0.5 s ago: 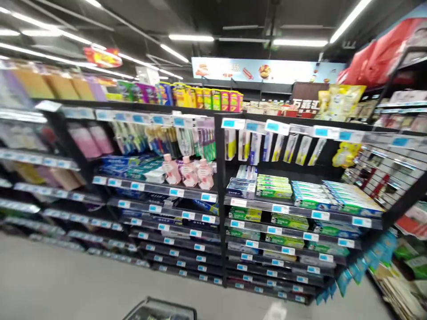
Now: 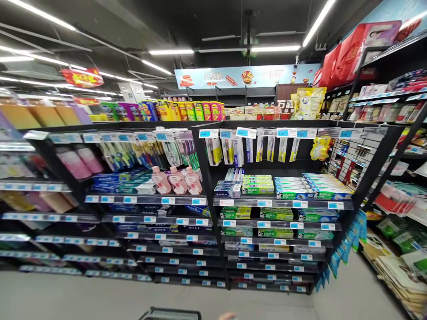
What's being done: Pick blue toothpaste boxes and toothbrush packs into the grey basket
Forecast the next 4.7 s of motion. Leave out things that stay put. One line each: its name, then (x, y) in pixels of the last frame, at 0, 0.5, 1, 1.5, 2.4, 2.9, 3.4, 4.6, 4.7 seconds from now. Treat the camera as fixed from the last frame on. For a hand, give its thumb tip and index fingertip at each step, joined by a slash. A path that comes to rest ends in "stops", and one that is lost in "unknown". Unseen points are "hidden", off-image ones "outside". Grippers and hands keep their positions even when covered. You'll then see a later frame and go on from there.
blue and white toothbrush pack: hidden (264, 317) (260, 307) (253, 313) (302, 295) (282, 300) (264, 318) outside outside
blue and white toothbrush pack: hidden (277, 309) (271, 300) (265, 307) outside outside (273, 319) outside (259, 313)

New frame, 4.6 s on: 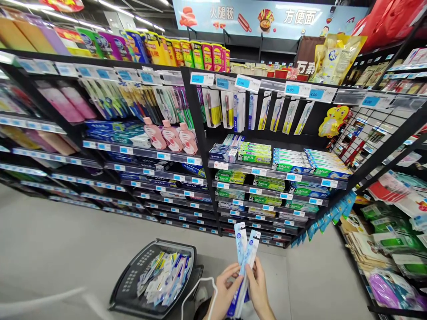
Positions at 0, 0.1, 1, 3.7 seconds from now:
blue and white toothbrush pack: (242, 262) (247, 272) (277, 268) (257, 263)
blue and white toothbrush pack: (246, 271) (238, 254) (226, 262) (226, 262)
left hand: (242, 275)/(245, 268) (241, 272)/(242, 268) (228, 266)/(222, 263) (227, 262)/(226, 261)
right hand: (247, 263)/(245, 260) (249, 262)/(247, 259) (275, 263)/(273, 265) (255, 256)/(257, 251)

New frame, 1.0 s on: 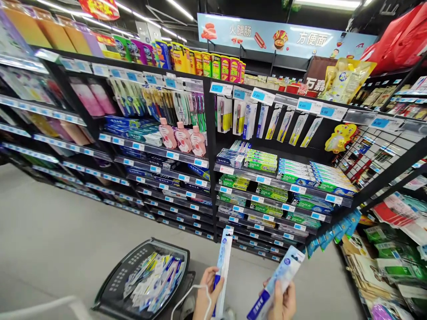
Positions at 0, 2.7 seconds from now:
blue and white toothbrush pack: (276, 284) (254, 277)
right hand: (274, 278)/(272, 281) (253, 269)/(255, 263)

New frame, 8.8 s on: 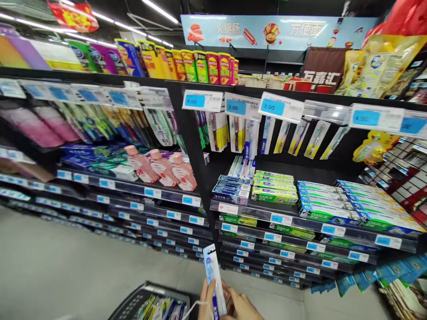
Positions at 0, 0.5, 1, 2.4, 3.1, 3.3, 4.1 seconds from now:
blue and white toothbrush pack: (214, 283) (231, 272) (233, 270) (271, 165) (268, 149) (266, 142) (251, 136)
left hand: (216, 276)/(221, 281) (232, 278)/(234, 274) (236, 278)/(237, 275) (240, 299)/(241, 298) (232, 305)/(235, 304) (228, 308)/(231, 307) (224, 317)/(225, 313)
right hand: outside/(222, 293) (236, 300)/(232, 285) (237, 284)/(237, 292) (275, 177)/(269, 177) (270, 156)/(267, 160) (269, 146)/(267, 150) (266, 173)/(267, 166)

